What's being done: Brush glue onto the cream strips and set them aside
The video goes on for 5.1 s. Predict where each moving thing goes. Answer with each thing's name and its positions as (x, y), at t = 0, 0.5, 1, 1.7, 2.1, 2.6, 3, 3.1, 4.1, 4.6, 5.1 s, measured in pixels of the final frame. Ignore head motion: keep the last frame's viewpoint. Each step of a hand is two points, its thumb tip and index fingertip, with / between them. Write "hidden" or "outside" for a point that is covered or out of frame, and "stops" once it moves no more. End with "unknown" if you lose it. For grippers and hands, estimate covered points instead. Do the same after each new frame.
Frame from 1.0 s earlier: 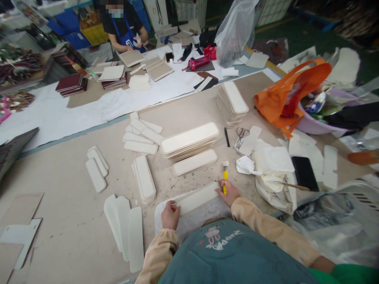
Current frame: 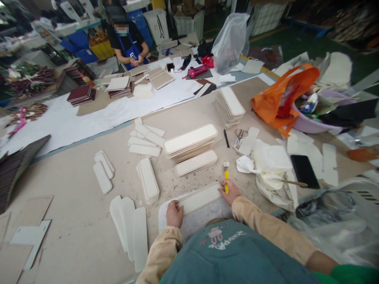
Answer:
yellow-handled glue brush: (227, 178) (233, 184) (218, 191) (222, 198) (226, 199) (223, 199) (219, 199) (218, 199) (235, 154) (223, 143) (227, 145)
cream strip with backing: (200, 199) (201, 199) (195, 210) (209, 213) (194, 204) (192, 208) (192, 213) (192, 212) (206, 177) (198, 162) (196, 162)
left hand: (180, 207)/(178, 203) (183, 209)/(181, 209) (187, 205)/(185, 203) (190, 204)/(190, 193) (164, 199)/(163, 194) (161, 203)/(159, 198) (176, 223)/(171, 214) (181, 226)/(176, 216) (187, 184)/(186, 186) (180, 170)/(180, 173) (178, 173)/(174, 173)
right hand: (221, 189)/(223, 186) (227, 193)/(231, 193) (216, 214)/(224, 207) (215, 213)/(224, 205) (225, 215)/(231, 205) (222, 217)/(228, 207) (219, 215)/(225, 205) (219, 216)/(224, 206) (225, 164)/(232, 160) (213, 149)/(219, 147) (220, 152)/(224, 151)

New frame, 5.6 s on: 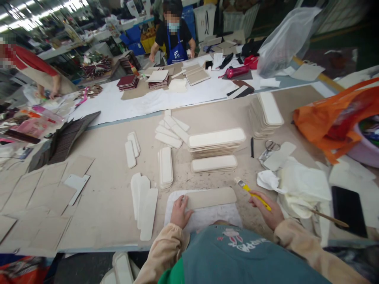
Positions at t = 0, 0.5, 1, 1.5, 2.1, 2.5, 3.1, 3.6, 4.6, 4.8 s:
yellow-handled glue brush: (253, 194) (213, 207) (198, 203) (223, 200) (219, 205) (201, 207) (238, 205) (237, 209) (216, 206) (202, 207)
left hand: (191, 211)/(187, 198) (187, 213)/(189, 204) (184, 212)/(190, 206) (183, 211)/(190, 205) stops
right hand: (254, 199)/(251, 194) (214, 212)/(213, 211) (198, 206)/(198, 207) (222, 201)/(220, 202) (221, 208)/(218, 208) (202, 208)/(200, 210) (239, 206)/(236, 206) (236, 213)/(233, 211) (218, 209)/(215, 209) (202, 211)/(200, 210)

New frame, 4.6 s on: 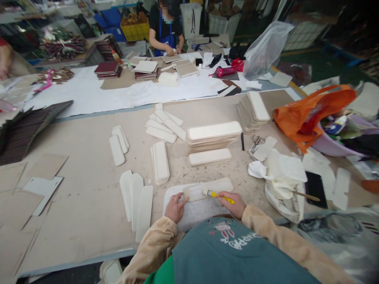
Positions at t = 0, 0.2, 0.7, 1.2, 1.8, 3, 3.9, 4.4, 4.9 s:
yellow-handled glue brush: (218, 196) (204, 198) (232, 194) (239, 195) (244, 199) (247, 189) (236, 176) (236, 176) (240, 174)
cream strip: (144, 213) (144, 213) (144, 213) (143, 206) (144, 204) (222, 206) (209, 188) stops
left hand: (180, 206)/(189, 198) (180, 205)/(189, 198) (182, 207)/(189, 199) (150, 218)/(145, 209) (147, 220)/(146, 210) (216, 207)/(216, 205) (191, 194)/(186, 191) (192, 193)/(186, 190) (192, 192)/(189, 189)
right hand: (220, 198)/(217, 199) (206, 202)/(202, 202) (229, 197)/(228, 196) (239, 201)/(236, 196) (243, 205)/(239, 200) (242, 197)/(249, 200) (230, 182)/(234, 185) (229, 182)/(234, 185) (232, 183)/(236, 184)

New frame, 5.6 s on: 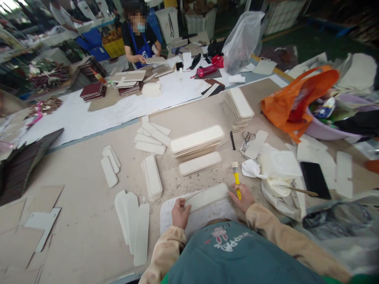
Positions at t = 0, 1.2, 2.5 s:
yellow-handled glue brush: (237, 181) (223, 204) (226, 204)
beige backing strip: (205, 197) (192, 209) (194, 208)
cream strip: (205, 197) (191, 218) (192, 216)
left hand: (189, 206)/(185, 202) (151, 204)/(151, 202) (156, 208)/(149, 200)
right hand: (230, 192)/(234, 192) (219, 219)/(230, 214) (223, 216)/(230, 213)

